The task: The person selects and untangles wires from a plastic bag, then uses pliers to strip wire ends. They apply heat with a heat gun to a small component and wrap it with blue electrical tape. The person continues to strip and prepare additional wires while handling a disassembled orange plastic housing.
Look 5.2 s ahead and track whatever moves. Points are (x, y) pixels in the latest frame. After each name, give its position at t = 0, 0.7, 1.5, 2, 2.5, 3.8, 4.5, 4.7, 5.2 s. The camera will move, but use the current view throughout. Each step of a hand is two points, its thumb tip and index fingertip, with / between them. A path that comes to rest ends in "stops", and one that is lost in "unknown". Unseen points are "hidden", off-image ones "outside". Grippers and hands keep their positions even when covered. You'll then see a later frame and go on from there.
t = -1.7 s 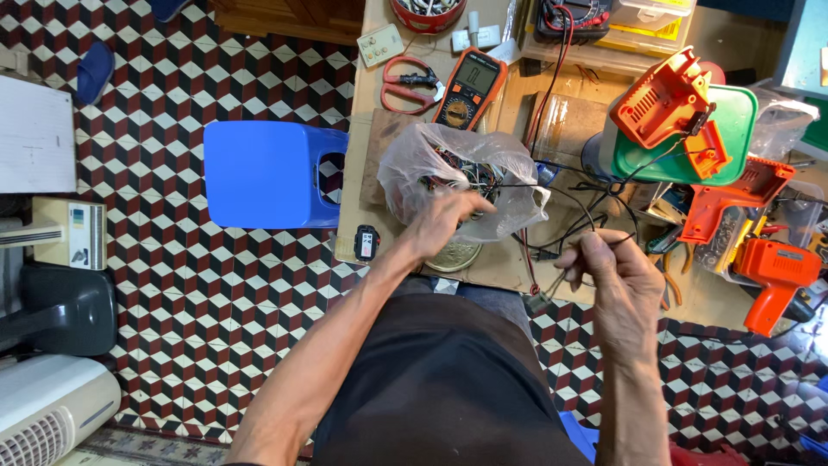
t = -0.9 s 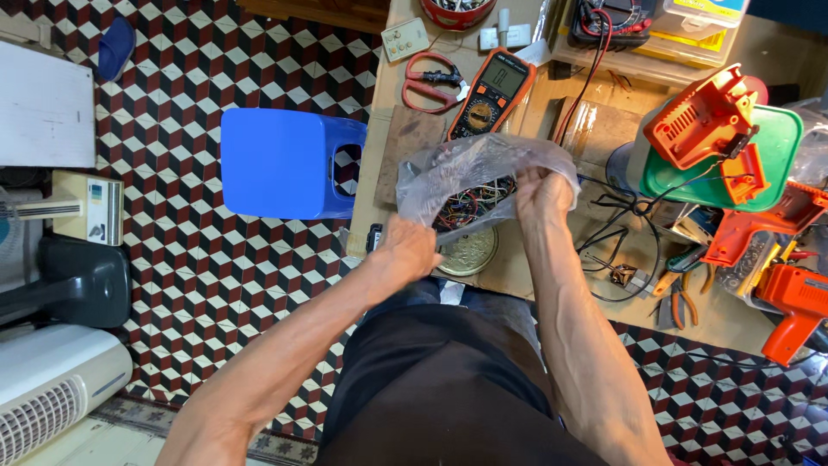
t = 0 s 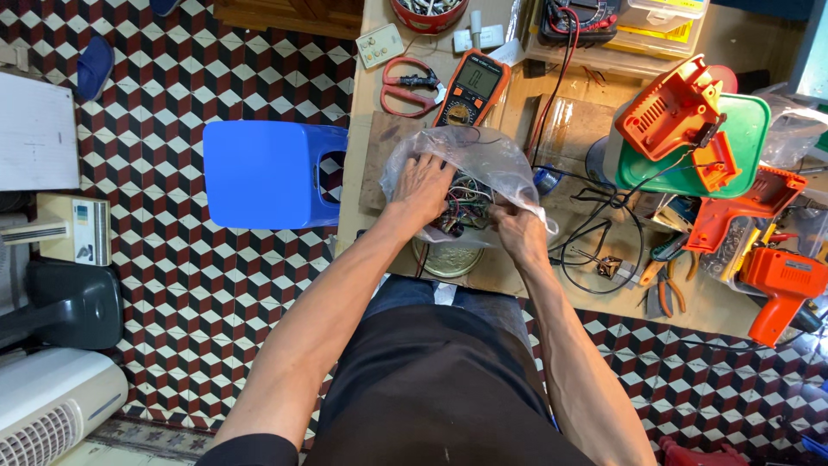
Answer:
translucent plastic bag: (468, 179) (469, 198) (472, 192) (474, 187) (481, 186) (471, 188) stops
tangle of multicolored wires: (466, 203) (484, 213) (484, 213) (484, 213) (502, 201) (464, 202) (476, 214) stops
thin brown wire: hidden hidden hidden hidden hidden (493, 202) (494, 223) (493, 236) (495, 237)
left hand: (442, 206)/(453, 156) (478, 223)/(486, 224) (463, 221)/(469, 214) (465, 210)/(470, 205) (467, 212)/(472, 187) (452, 205)/(451, 179) (478, 229)/(491, 235) (466, 242)/(484, 251) (470, 253)/(485, 251)
right hand: (494, 210)/(497, 205) (482, 249)/(479, 249) (541, 200)/(550, 146) (540, 200)/(551, 145) (545, 203)/(557, 154) (497, 190)/(488, 199) (517, 211)/(508, 215) (514, 208)/(507, 212) (500, 206)/(497, 209)

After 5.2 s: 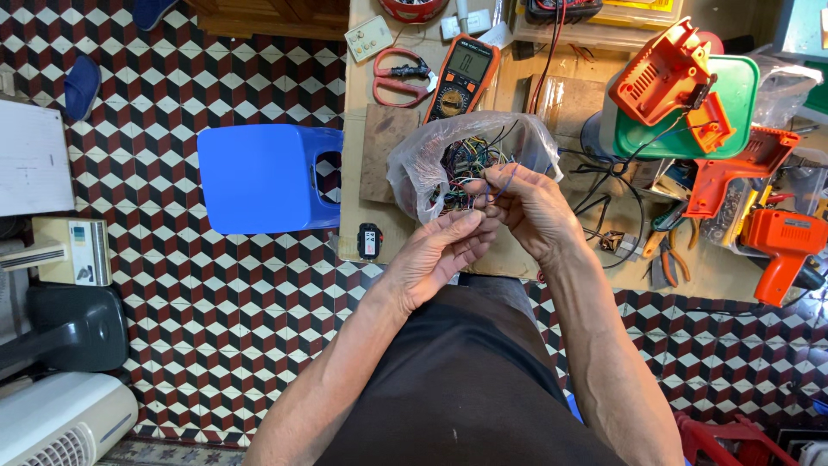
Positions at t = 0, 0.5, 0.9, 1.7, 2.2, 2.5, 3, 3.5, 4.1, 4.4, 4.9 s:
translucent plastic bag: (471, 162) (481, 176) (479, 161) (461, 174) (472, 182) (446, 173) (455, 175) stops
tangle of multicolored wires: (472, 164) (472, 164) (472, 164) (480, 178) (490, 176) (467, 176) (467, 176) (460, 170) (466, 168) (463, 170) (472, 165)
thin brown wire: (493, 201) (445, 172) (481, 198) (631, 219) (534, 192) (533, 175) (533, 155) (582, 152) (641, 113) (605, 118) (576, 161)
left hand: (469, 217)/(484, 215) (434, 163)/(445, 168) (469, 206)/(477, 213) (470, 187)/(475, 146) (471, 166)/(480, 127) (427, 184)/(436, 129) (438, 214)/(440, 162) (471, 201)/(477, 188) (482, 205)/(472, 201) (484, 192)/(472, 192) (482, 192)/(477, 189)
right hand: (495, 169)/(492, 173) (489, 196)/(491, 200) (490, 189)/(494, 166) (708, 191)/(659, 203) (550, 181)/(528, 192) (514, 175)/(505, 157) (537, 166)/(532, 154) (612, 216)/(608, 209) (670, 185)/(672, 181) (639, 176)/(647, 165) (600, 177)/(599, 168)

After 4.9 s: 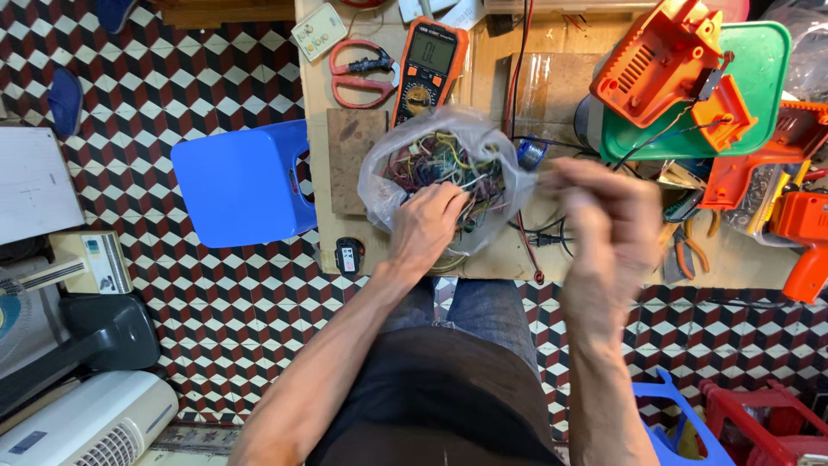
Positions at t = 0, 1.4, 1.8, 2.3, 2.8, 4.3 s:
tangle of multicolored wires: (448, 170) (436, 198) (440, 192) (437, 196) (445, 198) (452, 202)
left hand: (462, 199)/(457, 196) (416, 186)/(414, 174) (425, 165)/(416, 148) (431, 175)/(424, 163) (433, 195)/(429, 195) (444, 215)/(428, 209)
right hand: (579, 193)/(577, 184) (462, 199)/(465, 187) (466, 183)/(468, 175) (440, 173)/(443, 164) (466, 159)/(465, 162) (466, 210)/(480, 188)

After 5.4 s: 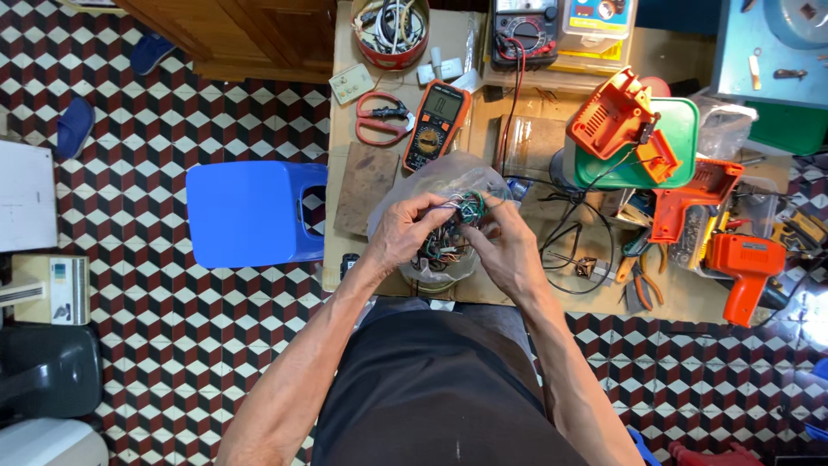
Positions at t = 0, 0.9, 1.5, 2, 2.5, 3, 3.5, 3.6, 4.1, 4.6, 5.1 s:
tangle of multicolored wires: (453, 227) (470, 221) (470, 218) (456, 221) (462, 212) (436, 214) (455, 212) (455, 212) (455, 212) (460, 205) (444, 199)
thin green wire: (470, 207) (517, 216) (512, 208) (489, 216) (436, 203) (429, 202) (463, 199) (474, 215) (469, 189) (481, 204) (424, 180)
left hand: (447, 210)/(453, 206) (415, 209)/(418, 200) (447, 215)/(443, 198) (417, 181)/(428, 188) (386, 214)/(389, 232) (372, 178)/(386, 169) (435, 178)/(443, 196) (467, 239)/(471, 257) (400, 226)/(391, 210) (486, 180)/(476, 192) (408, 181)/(419, 181)
right hand: (466, 230)/(475, 192) (528, 201)/(530, 206) (524, 189)/(521, 195) (518, 191)/(517, 194) (512, 182)/(507, 176) (449, 222)/(462, 205) (489, 213)/(461, 222) (492, 202)/(459, 221) (477, 217)/(479, 210) (468, 235)/(475, 226) (529, 231)/(519, 216)

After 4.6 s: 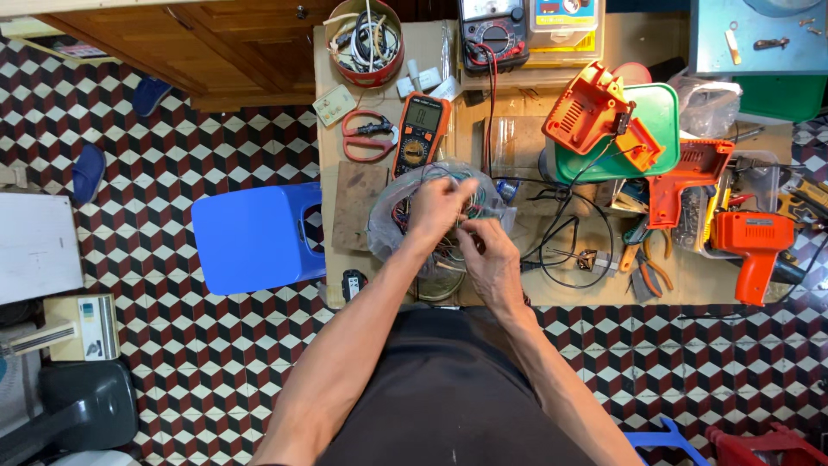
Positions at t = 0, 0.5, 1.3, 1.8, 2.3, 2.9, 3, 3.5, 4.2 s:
tangle of multicolored wires: (446, 207) (426, 203) (420, 205) (428, 212) (425, 216) (420, 222) (422, 221) (424, 211) (433, 192)
thin green wire: (471, 205) (412, 188) (420, 221) (429, 245) (434, 252) (442, 237) (448, 229) (525, 215) (429, 244)
left hand: (473, 180)/(467, 193) (396, 190)/(408, 189) (365, 187)/(385, 193) (375, 186)/(392, 195) (386, 197)/(396, 210) (394, 191)/(409, 197) (394, 193)/(410, 193) (349, 192)/(369, 205) (422, 205)/(439, 207)
right hand: (461, 236)/(467, 227) (517, 225)/(507, 211) (453, 249)/(458, 244) (451, 269)/(452, 258) (462, 272)/(461, 267) (450, 206)/(450, 205) (484, 196)/(481, 194) (585, 200)/(591, 212) (416, 317)/(412, 298)

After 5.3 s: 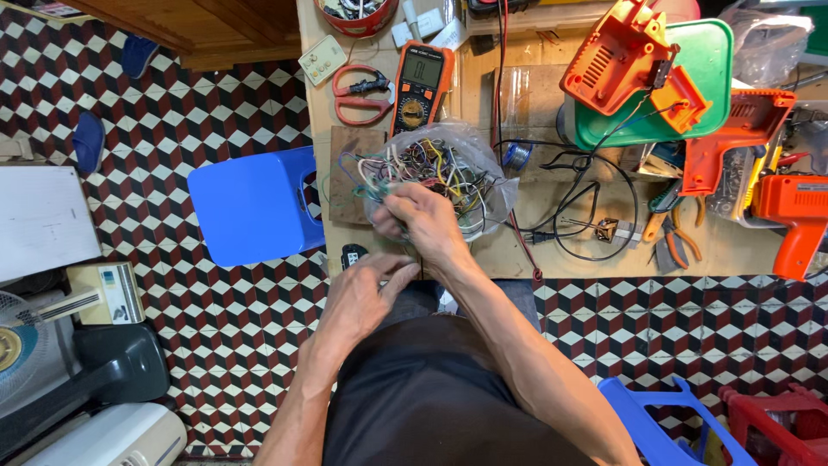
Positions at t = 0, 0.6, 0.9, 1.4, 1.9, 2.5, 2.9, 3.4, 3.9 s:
translucent plastic bag: (440, 179) (440, 179) (440, 179) (440, 179) (440, 179) (440, 179) (440, 179) (440, 179) (454, 188)
tangle of multicolored wires: (430, 175) (450, 172) (448, 174) (445, 175) (443, 178) (447, 181) (443, 182) (451, 183) (456, 176)
thin green wire: (382, 201) (450, 207) (449, 210) (442, 209) (443, 216) (423, 221) (423, 225) (441, 196) (623, 221)
left hand: (402, 262)/(401, 256) (434, 189)/(432, 192) (431, 190)/(425, 184) (438, 220)/(432, 221) (433, 221)/(426, 221) (403, 220)/(393, 208) (405, 222)/(404, 216) (341, 185)/(338, 181) (473, 230)/(470, 200)
right hand: (391, 199)/(384, 203) (458, 219)/(451, 221) (457, 221)/(452, 224) (444, 224)/(447, 218) (453, 217)/(457, 211) (431, 247)/(432, 237) (442, 227)/(442, 218) (503, 193)/(507, 189) (677, 223)/(657, 215)

